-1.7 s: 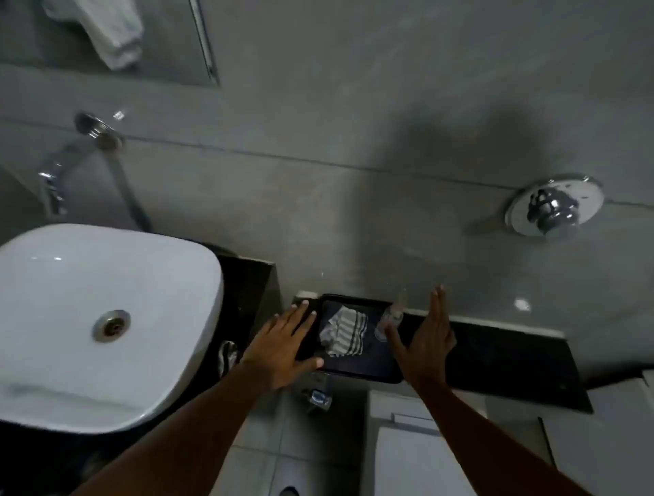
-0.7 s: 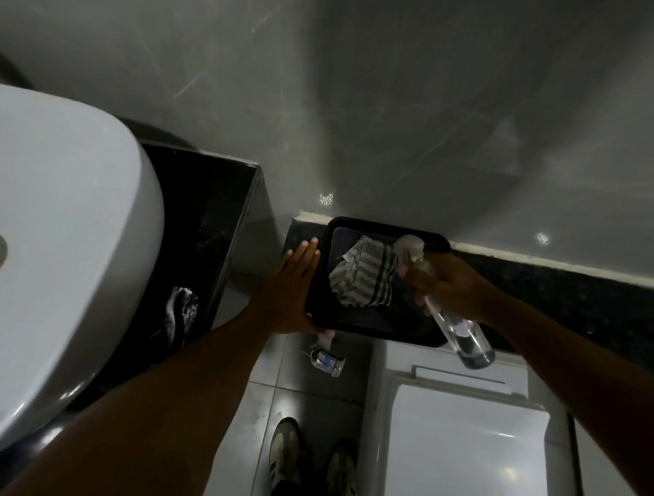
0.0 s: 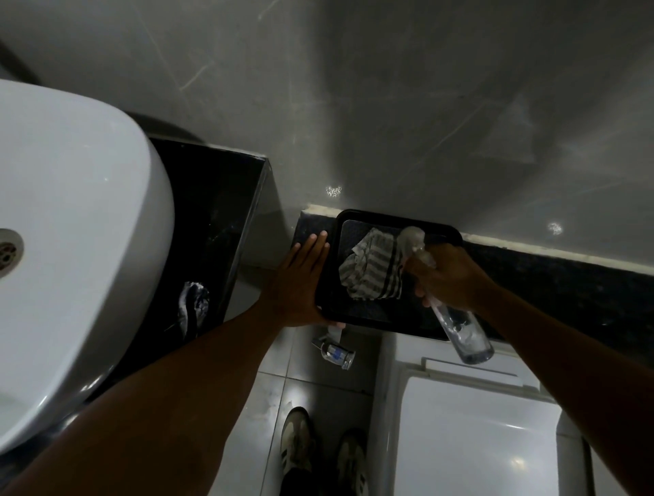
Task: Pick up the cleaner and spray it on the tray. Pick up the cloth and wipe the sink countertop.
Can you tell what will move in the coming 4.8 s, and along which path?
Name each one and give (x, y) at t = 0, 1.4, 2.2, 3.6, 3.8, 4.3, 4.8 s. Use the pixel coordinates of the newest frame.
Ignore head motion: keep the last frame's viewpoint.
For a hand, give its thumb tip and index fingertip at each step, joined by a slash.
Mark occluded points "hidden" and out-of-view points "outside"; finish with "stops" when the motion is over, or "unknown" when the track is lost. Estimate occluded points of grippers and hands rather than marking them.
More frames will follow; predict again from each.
clear spray bottle: (445, 299) (451, 241) stops
grey and white striped cloth: (372, 266) (369, 250) (186, 297) (94, 489) (152, 382) (113, 439) outside
left hand: (346, 321)/(325, 246) (370, 283)/(364, 260) outside outside outside outside outside
right hand: (404, 258)/(410, 275) (362, 266)/(370, 254) (139, 331)/(177, 261) outside/(100, 479) (108, 417)/(161, 361) (75, 491)/(121, 423) outside

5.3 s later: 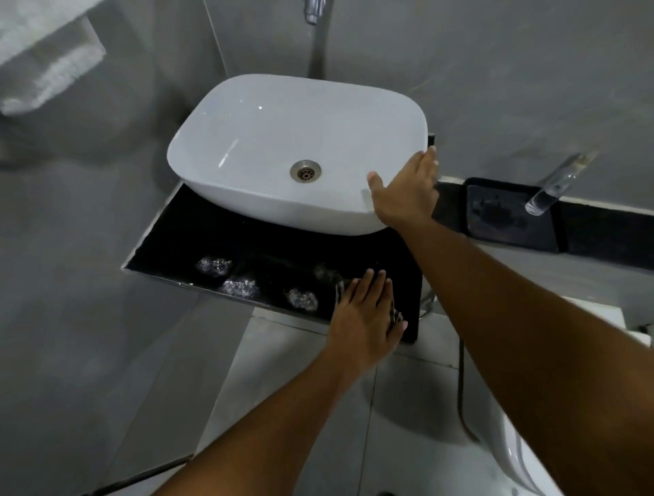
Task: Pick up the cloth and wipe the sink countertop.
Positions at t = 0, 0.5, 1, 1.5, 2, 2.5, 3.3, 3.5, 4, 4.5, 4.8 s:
grey and white striped cloth: (366, 304) (194, 269) (340, 301) (176, 264) (151, 271) (382, 305) (233, 281) (183, 265) (358, 285) (422, 252) (460, 204)
left hand: (401, 319)/(385, 284) (205, 255)/(195, 241) (356, 307)/(355, 281) (199, 259)/(194, 244) (160, 258)/(160, 249) (414, 324)/(412, 295) (224, 272)/(226, 259) (167, 255)/(170, 244) (376, 302)/(362, 267) (429, 255)/(427, 233) (467, 210)/(459, 192)
right hand: (373, 170)/(423, 152) (373, 175)/(417, 150) (371, 174)/(408, 147) (369, 173)/(404, 151) (367, 172)/(400, 149) (372, 173)/(404, 148) (375, 171)/(404, 149) (374, 171)/(404, 150) (373, 173)/(403, 150) (456, 231)/(470, 204) (468, 209)/(457, 203)

